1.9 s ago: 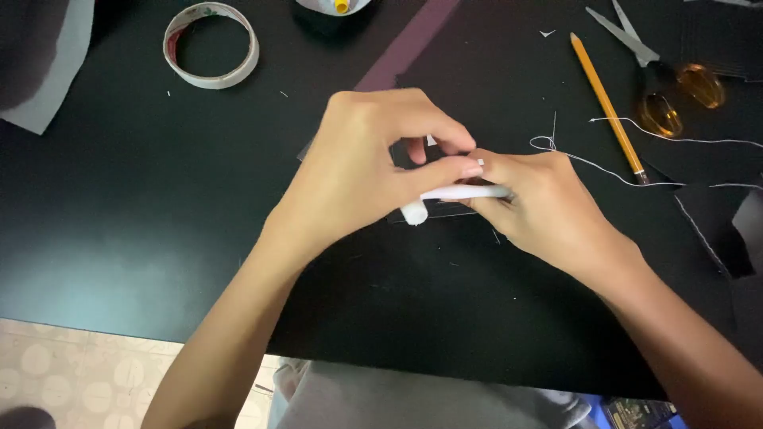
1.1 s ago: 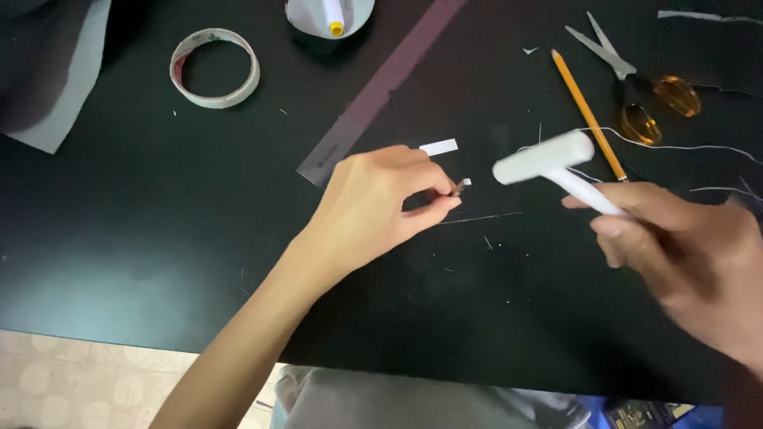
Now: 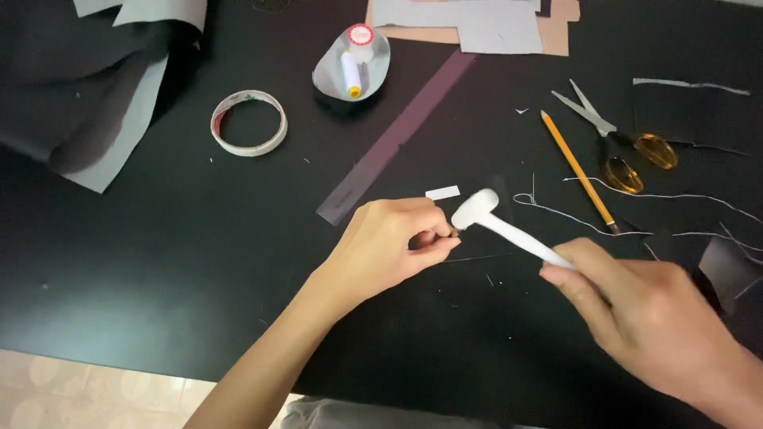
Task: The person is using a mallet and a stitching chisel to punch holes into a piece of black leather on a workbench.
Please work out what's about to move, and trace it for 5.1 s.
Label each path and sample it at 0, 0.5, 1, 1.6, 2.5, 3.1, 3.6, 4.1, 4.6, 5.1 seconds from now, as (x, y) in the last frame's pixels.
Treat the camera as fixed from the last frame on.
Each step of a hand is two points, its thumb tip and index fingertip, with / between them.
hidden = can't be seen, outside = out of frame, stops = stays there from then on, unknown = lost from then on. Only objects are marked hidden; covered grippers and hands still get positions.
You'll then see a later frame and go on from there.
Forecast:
white mallet: (495, 224) (500, 228) (501, 228) (678, 187) (557, 213) (542, 215) (495, 237) (695, 181) (453, 236) (486, 201)
left hand: (450, 241)/(434, 245) (450, 242)/(435, 246) (450, 245)/(438, 247) (453, 239)/(428, 247) (451, 241)/(428, 247) (452, 241)/(432, 245) (448, 244)/(431, 247) (450, 244)/(432, 249) (417, 241)/(400, 253) (401, 244)/(421, 255)
right hand: (554, 286)/(557, 274) (557, 289)/(563, 280) (559, 290)/(553, 280) (673, 276)/(637, 270) (599, 280)/(589, 269) (598, 283)/(611, 282) (575, 285)/(589, 305) (614, 254)/(611, 247) (455, 240)/(452, 226) (480, 226)/(479, 213)

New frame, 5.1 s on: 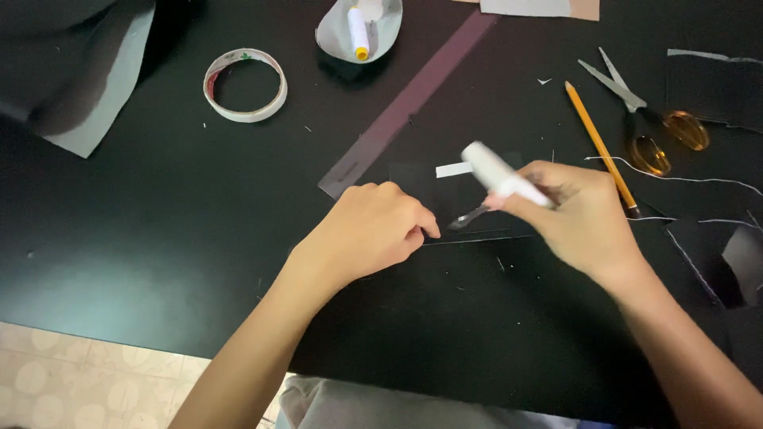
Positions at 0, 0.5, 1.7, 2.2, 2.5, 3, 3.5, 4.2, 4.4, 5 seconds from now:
white mallet: (505, 179) (517, 151) (504, 170) (504, 171) (501, 173) (452, 197) (435, 202) (475, 213) (475, 213) (444, 199)
metal stitching chisel: (473, 214) (481, 206) (475, 210) (475, 211) (475, 212) (491, 196) (476, 197) (470, 197) (473, 197) (482, 197)
left hand: (412, 223)/(431, 235) (408, 225)/(429, 237) (400, 224)/(400, 247) (400, 225)/(402, 246) (400, 225)/(403, 247) (402, 226)/(412, 242) (380, 217)/(377, 231) (465, 202)/(461, 200) (466, 195)/(463, 202) (460, 145)/(462, 153)
right hand: (497, 206)/(496, 192) (495, 189)/(494, 194) (484, 194)/(487, 193) (485, 196)/(488, 195) (483, 198)/(487, 195) (468, 213)/(472, 208) (454, 226)/(456, 212) (450, 223)/(470, 218) (450, 226)/(463, 216) (457, 226)/(464, 208)

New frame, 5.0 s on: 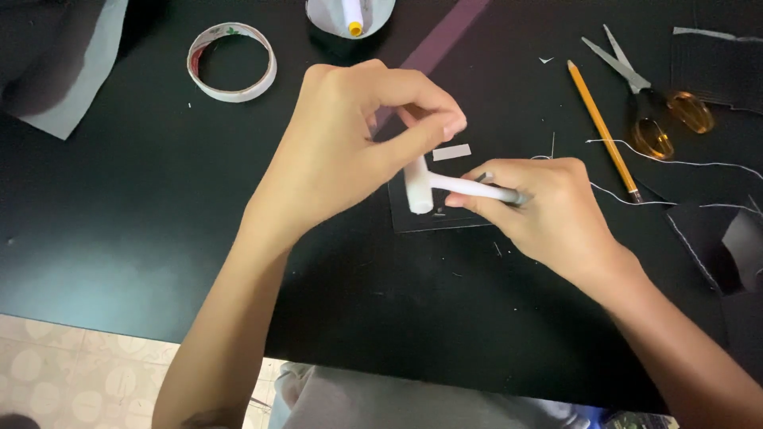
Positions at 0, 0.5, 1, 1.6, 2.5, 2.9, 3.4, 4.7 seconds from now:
white mallet: (440, 182) (473, 200) (468, 221) (515, 156) (501, 157) (478, 162) (517, 176) (505, 179)
metal stitching chisel: (479, 180) hidden hidden (459, 175) (466, 184) (463, 186) stops
left hand: (457, 122)/(460, 130) (461, 185)/(452, 187) (449, 173)/(442, 182) (454, 177)/(451, 176) (467, 195)/(457, 189) (460, 201)/(459, 198) (459, 206)/(455, 204) (460, 204)/(446, 207)
right hand: (453, 210)/(460, 191) (442, 207)/(464, 204) (485, 240)/(477, 207) (473, 189)/(475, 165) (488, 177)/(484, 172) (478, 173)/(485, 188) (589, 236)/(560, 223) (601, 252)/(590, 245)

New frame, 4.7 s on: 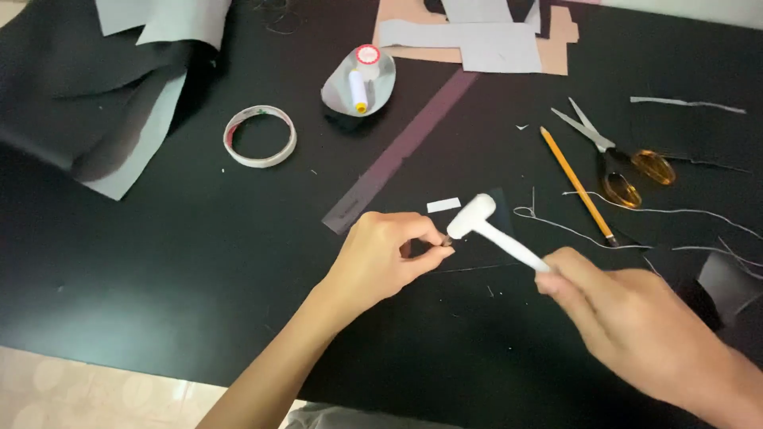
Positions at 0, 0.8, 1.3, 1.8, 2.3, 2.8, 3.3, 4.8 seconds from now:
white mallet: (489, 230) (521, 225) (545, 215) (492, 240) (475, 238) (450, 255) (426, 245) (513, 236)
metal stitching chisel: (447, 241) (442, 247) (445, 245) (444, 247) (451, 245) (459, 243) (460, 223) (555, 235)
black leather piece with white label: (463, 243) (463, 243) (463, 243) (463, 243) (463, 243) (463, 243) (451, 231) (535, 218)
left hand: (448, 253)/(436, 256) (445, 256)/(434, 260) (446, 254)/(434, 258) (447, 257)/(435, 260) (449, 256)/(439, 256) (439, 260)/(423, 250) (399, 262)/(399, 271) (466, 276)/(481, 263)
right hand: (577, 294)/(568, 288) (590, 298)/(580, 298) (593, 314)/(594, 307) (550, 300)/(545, 294) (450, 261)/(447, 236) (448, 252)/(447, 240) (441, 255)/(440, 250) (516, 258)/(514, 245)

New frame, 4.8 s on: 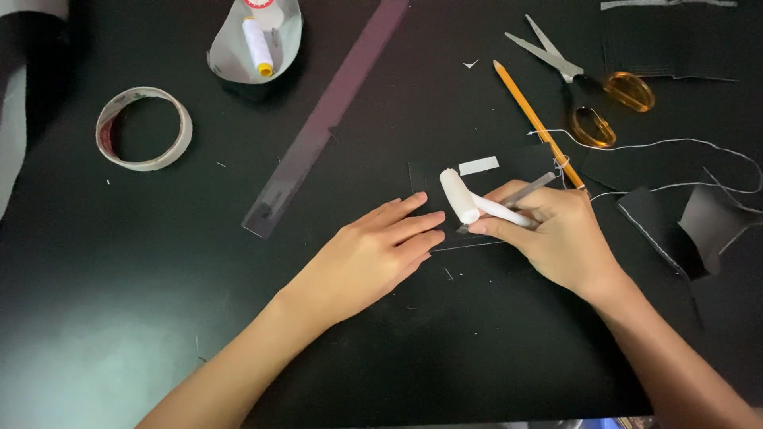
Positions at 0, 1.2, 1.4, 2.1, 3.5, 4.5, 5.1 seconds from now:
white mallet: (472, 201) (471, 204) (468, 210) (454, 220) (490, 227) (614, 171) (737, 136)
metal stitching chisel: (520, 194) (516, 198) (515, 201) (500, 204) (498, 198) (486, 217) (480, 212)
black leather piece with white label: (486, 188) (481, 239) stops
left hand: (423, 257)/(438, 239) (424, 257)/(438, 239) (427, 256)/(440, 238) (420, 257)/(432, 241) (499, 205)/(482, 218) (478, 230)/(470, 231) (474, 226)/(465, 229)
right hand: (478, 227)/(474, 213) (478, 228)/(472, 208) (477, 229)/(471, 211) (467, 235)/(469, 225) (468, 248)/(479, 230) (662, 247)/(633, 245) (660, 262)/(654, 238)

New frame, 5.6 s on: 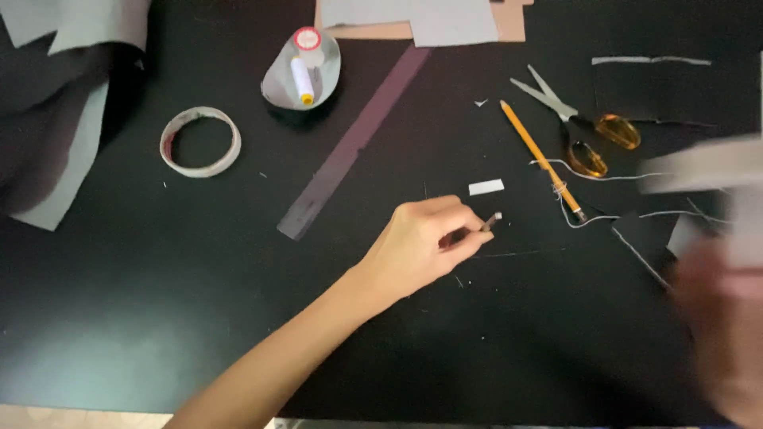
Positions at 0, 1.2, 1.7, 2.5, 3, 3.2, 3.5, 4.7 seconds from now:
white mallet: (730, 179) (571, 219) (570, 207) (738, 148) (541, 209) (516, 231) (481, 237) (503, 177)
left hand: (486, 238)/(476, 239) (485, 237)/(470, 243) (485, 236)/(469, 244) (485, 236)/(470, 246) (487, 241)/(472, 238) (461, 240)/(458, 239) (429, 257)/(441, 256) (421, 255)/(439, 251)
right hand: (681, 266)/(651, 276) (600, 274)/(606, 280) (630, 284)/(638, 297) (667, 276)/(660, 291) (496, 248)/(501, 204) (489, 238)/(487, 223) (480, 247)/(486, 234) (493, 219)/(488, 227)

